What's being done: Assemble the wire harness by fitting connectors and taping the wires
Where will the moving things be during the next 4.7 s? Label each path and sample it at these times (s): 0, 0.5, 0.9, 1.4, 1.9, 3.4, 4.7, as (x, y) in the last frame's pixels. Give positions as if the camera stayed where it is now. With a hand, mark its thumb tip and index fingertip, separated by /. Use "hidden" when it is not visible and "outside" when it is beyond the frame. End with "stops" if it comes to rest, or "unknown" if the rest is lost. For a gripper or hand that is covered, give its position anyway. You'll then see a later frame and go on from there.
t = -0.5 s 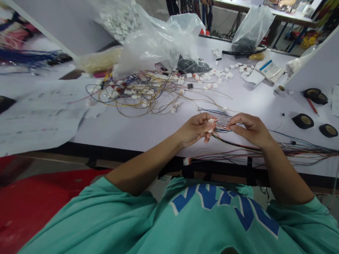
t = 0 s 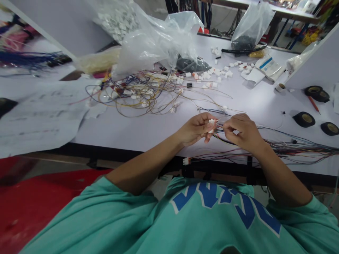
wire harness with white connector: (219, 130) (219, 130) (219, 130) (218, 131) (218, 130) (237, 160) (235, 161)
left hand: (217, 127)/(216, 121) (218, 128)/(217, 122) (218, 128)/(217, 123) (219, 131)/(217, 126) (219, 129)/(217, 124) (214, 158)/(217, 139) (237, 171)/(229, 148)
right hand: (226, 129)/(226, 135) (225, 130)/(225, 136) (226, 130)/(225, 136) (219, 131)/(220, 137) (220, 131)/(221, 137) (295, 134)/(287, 128) (237, 153)/(231, 154)

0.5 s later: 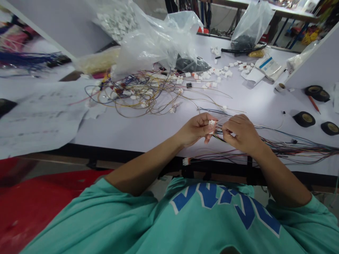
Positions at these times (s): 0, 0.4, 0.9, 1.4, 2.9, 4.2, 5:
wire harness with white connector: (219, 131) (219, 131) (217, 132) (217, 130) (237, 161) (234, 162) (232, 156)
left hand: (217, 128)/(217, 123) (218, 128)/(216, 123) (219, 131)/(217, 126) (218, 130)/(217, 124) (213, 159)/(216, 139) (236, 172)/(229, 149) (235, 162)/(227, 148)
right hand: (225, 130)/(225, 136) (225, 130)/(225, 136) (219, 132)/(219, 137) (220, 131)/(221, 137) (295, 134)/(287, 128) (237, 154)/(231, 154) (239, 149)/(233, 148)

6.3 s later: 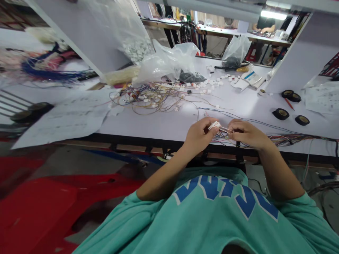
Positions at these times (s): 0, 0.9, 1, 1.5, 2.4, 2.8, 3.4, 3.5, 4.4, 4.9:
wire harness with white connector: (222, 131) (227, 124) (229, 123) (231, 122) (231, 122) (236, 106) (234, 106) (233, 103) (261, 122) (255, 121)
left hand: (217, 128)/(218, 124) (210, 113)/(209, 112) (213, 114)/(212, 111) (216, 111)/(215, 110) (212, 100)/(212, 105) (205, 68)/(208, 74) (228, 69)/(225, 72) (225, 62)/(223, 66) (272, 125)/(263, 129) (257, 119)/(257, 118)
right hand: (229, 135)/(232, 139) (255, 113)/(257, 113) (260, 105)/(266, 107) (270, 81)/(266, 94) (286, 119)/(282, 120) (281, 139)/(281, 142) (220, 112)/(221, 115) (226, 114)/(231, 120) (272, 108)/(263, 108) (266, 102)/(261, 106)

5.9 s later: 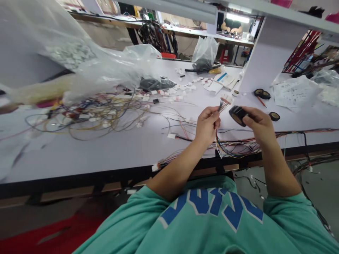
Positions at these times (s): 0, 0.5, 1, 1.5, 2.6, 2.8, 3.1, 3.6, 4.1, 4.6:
wire harness with white connector: (216, 127) (221, 126) (223, 126) (225, 127) (222, 134) (239, 131) (230, 130) (222, 130) (230, 126) (236, 128)
black tape roll: (238, 115) (236, 122) (228, 107) (219, 105) (220, 114) (225, 133) (229, 120) (222, 116) (240, 127) (241, 114)
left hand: (219, 112)/(219, 110) (225, 116)/(226, 114) (232, 113)/(224, 114) (239, 118)/(228, 121) (229, 105)/(231, 123) (245, 159)/(231, 124) (229, 128)/(225, 127) (235, 110)/(233, 124) (237, 129)/(228, 126) (243, 122)/(228, 113)
right hand: (241, 116)/(237, 107) (229, 124)/(224, 116) (229, 119)/(222, 114) (228, 116)/(225, 113) (229, 125)/(229, 125) (239, 118)/(242, 123) (236, 121)/(239, 125) (230, 125)/(232, 127) (240, 119)/(241, 120) (241, 122)/(241, 124)

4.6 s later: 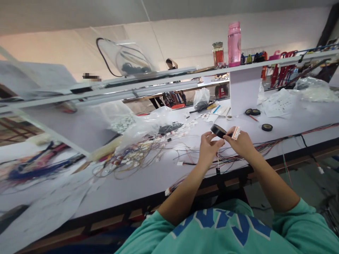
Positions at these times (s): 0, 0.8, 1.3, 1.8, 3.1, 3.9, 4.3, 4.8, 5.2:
wire harness with white connector: (221, 143) (227, 136) (226, 139) (225, 134) (219, 142) (198, 141) (199, 138) (197, 143) (201, 142)
black tape roll: (219, 131) (224, 133) (214, 134) (222, 134) (224, 149) (211, 142) (203, 151) (208, 150) (210, 156)
left hand: (222, 137)/(214, 133) (227, 139)/(222, 141) (222, 138)/(222, 137) (223, 137)/(221, 140) (228, 157)/(220, 147) (199, 139)/(199, 145) (198, 137)/(200, 138) stops
right hand: (224, 137)/(225, 138) (223, 137)/(227, 133) (224, 133)/(230, 135) (218, 136)/(223, 136) (215, 137)/(220, 138) (206, 145)/(205, 140) (203, 139)/(201, 140) (207, 158)/(203, 158) (205, 140)/(204, 144)

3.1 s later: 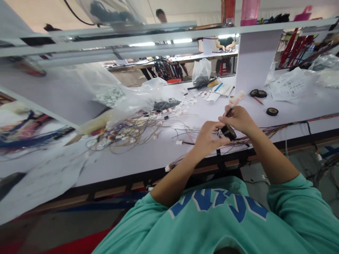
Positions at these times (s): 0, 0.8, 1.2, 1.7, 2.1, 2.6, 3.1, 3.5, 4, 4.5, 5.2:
wire harness with white connector: (224, 123) (199, 121) (201, 118) (198, 123) (203, 122) (206, 124) (204, 125) (208, 124) (208, 128) (212, 122) (213, 121)
black tape roll: (228, 132) (214, 123) (205, 132) (210, 131) (211, 138) (209, 136) (212, 137) (207, 138) (212, 141) (219, 138) (219, 135)
left hand: (232, 140)/(224, 130) (200, 118)/(201, 125) (200, 116)/(202, 118) (198, 117)/(199, 122) (200, 116)/(201, 119) (210, 123)/(209, 125) (208, 122)/(208, 126) (212, 124)/(210, 127) (209, 121)/(208, 126) (211, 116)/(212, 120) (221, 119)/(218, 123)
right hand: (219, 118)/(225, 119) (208, 126)/(207, 120) (205, 119)/(201, 120) (209, 140)/(205, 139) (207, 121)/(205, 125) (212, 130)/(212, 127) (214, 147)/(211, 149) (215, 127)/(211, 128) (218, 147)/(215, 151) (218, 125)/(217, 129) (222, 132)/(213, 130)

